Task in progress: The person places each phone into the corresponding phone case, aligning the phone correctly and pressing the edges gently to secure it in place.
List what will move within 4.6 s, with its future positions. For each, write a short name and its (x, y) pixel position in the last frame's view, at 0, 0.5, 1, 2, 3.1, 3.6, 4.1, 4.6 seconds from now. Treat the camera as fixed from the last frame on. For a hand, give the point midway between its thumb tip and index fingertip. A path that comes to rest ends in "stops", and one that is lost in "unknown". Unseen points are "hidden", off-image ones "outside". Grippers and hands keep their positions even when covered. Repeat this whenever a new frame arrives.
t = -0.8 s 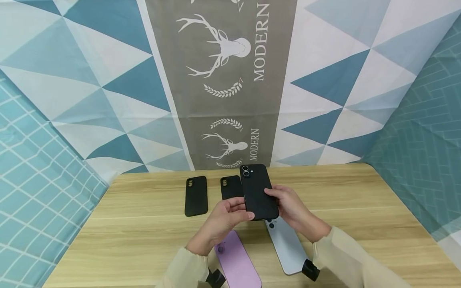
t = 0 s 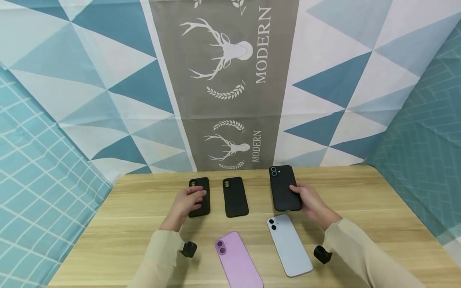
phone with teal camera rings in black case: (285, 188) (291, 188) (292, 188) stops
left hand: (199, 190) (189, 195) (188, 198) (192, 202) (186, 201) stops
right hand: (286, 186) (292, 187) (294, 187) (299, 187) (302, 189) (301, 189) (303, 193) (303, 203)

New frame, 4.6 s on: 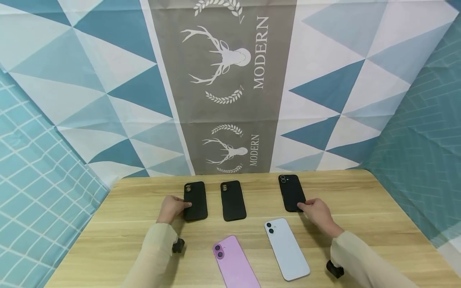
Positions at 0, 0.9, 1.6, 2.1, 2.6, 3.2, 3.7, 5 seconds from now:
black phone case: (195, 201) (195, 201) (195, 201) (196, 201) (196, 201) (196, 203) (204, 201) (217, 202)
pale blue-white phone: (287, 249) (287, 248) (288, 248) (287, 248) (287, 249) (288, 247) (285, 241) (278, 221)
left hand: (182, 205) (181, 205) (181, 205) (182, 205) (182, 205) (182, 205) (189, 203) (203, 206)
right hand: (301, 206) (277, 238) (278, 240) (277, 241) (279, 238) (285, 233) (284, 228) (280, 209)

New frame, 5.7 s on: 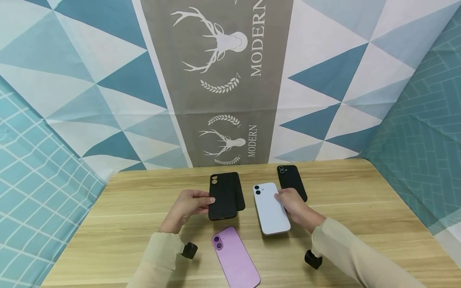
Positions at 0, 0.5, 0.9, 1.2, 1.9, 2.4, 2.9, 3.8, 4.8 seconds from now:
black phone case: (223, 196) (230, 199) (234, 198) (238, 199) (249, 202) (251, 203) (253, 202) (257, 203) (259, 202)
pale blue-white phone: (272, 208) (268, 206) (267, 205) (267, 204) (268, 202) (269, 203) (271, 203) (273, 206) (260, 204)
left hand: (208, 200) (214, 202) (218, 202) (223, 202) (233, 206) (235, 206) (238, 206) (243, 208) (244, 206)
right hand: (274, 196) (269, 194) (269, 193) (269, 192) (266, 191) (265, 191) (264, 191) (265, 191) (260, 188)

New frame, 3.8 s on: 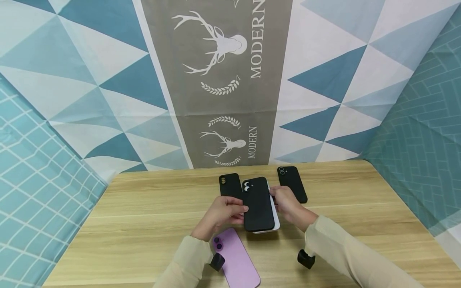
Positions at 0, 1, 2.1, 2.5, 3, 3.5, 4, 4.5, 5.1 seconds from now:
black phone case: (257, 204) (259, 203) (257, 204) (258, 204) (260, 210) (261, 219) (260, 221) (260, 215) (246, 196)
pale blue-white phone: (273, 207) (260, 205) (258, 205) (258, 205) (260, 211) (261, 219) (260, 221) (260, 215) (246, 196)
left hand: (243, 209) (244, 207) (243, 208) (243, 208) (237, 196) (237, 200) (237, 206) (236, 203) (221, 194)
right hand: (265, 192) (260, 189) (256, 194) (256, 193) (254, 199) (250, 206) (248, 208) (249, 202) (268, 189)

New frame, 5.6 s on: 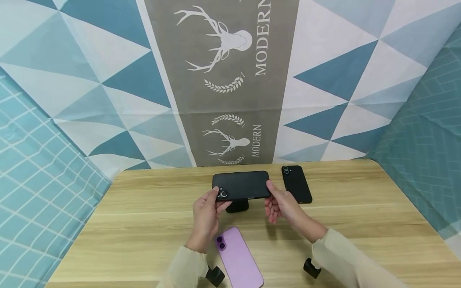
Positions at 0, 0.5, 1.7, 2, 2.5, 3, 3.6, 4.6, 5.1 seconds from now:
black phone case: (241, 186) (242, 187) (246, 186) (247, 185) (245, 187) (239, 189) (243, 186) (248, 197) (258, 209)
pale blue-white phone: (241, 186) (242, 187) (246, 186) (247, 185) (245, 187) (239, 189) (243, 186) (248, 197) (258, 209)
left hand: (216, 189) (216, 191) (219, 190) (226, 189) (236, 196) (229, 197) (235, 193) (234, 199) (243, 209)
right hand: (264, 197) (265, 198) (249, 203) (250, 201) (248, 205) (252, 200) (255, 198) (261, 187) (253, 187)

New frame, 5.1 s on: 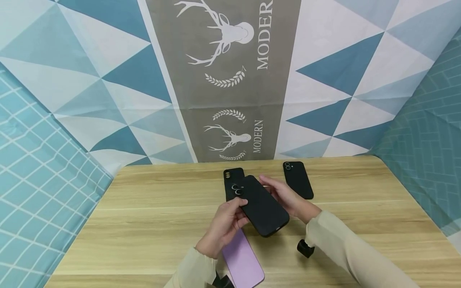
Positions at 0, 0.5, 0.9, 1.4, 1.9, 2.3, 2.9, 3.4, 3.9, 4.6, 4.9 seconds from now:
black phone case: (259, 205) (267, 215) (267, 213) (258, 196) (253, 185) (249, 183) (249, 186) (250, 185) (255, 185) stops
pale blue-white phone: (259, 205) (267, 215) (267, 213) (258, 196) (253, 186) (249, 184) (249, 187) (250, 185) (255, 185) stops
left hand: (244, 205) (251, 211) (250, 207) (246, 204) (248, 206) (237, 201) (230, 202) (230, 201) (232, 202) (237, 203) (236, 203)
right hand: (254, 183) (255, 189) (260, 185) (271, 177) (274, 174) (271, 176) (277, 192) (277, 192) (267, 199) (256, 205) (252, 205)

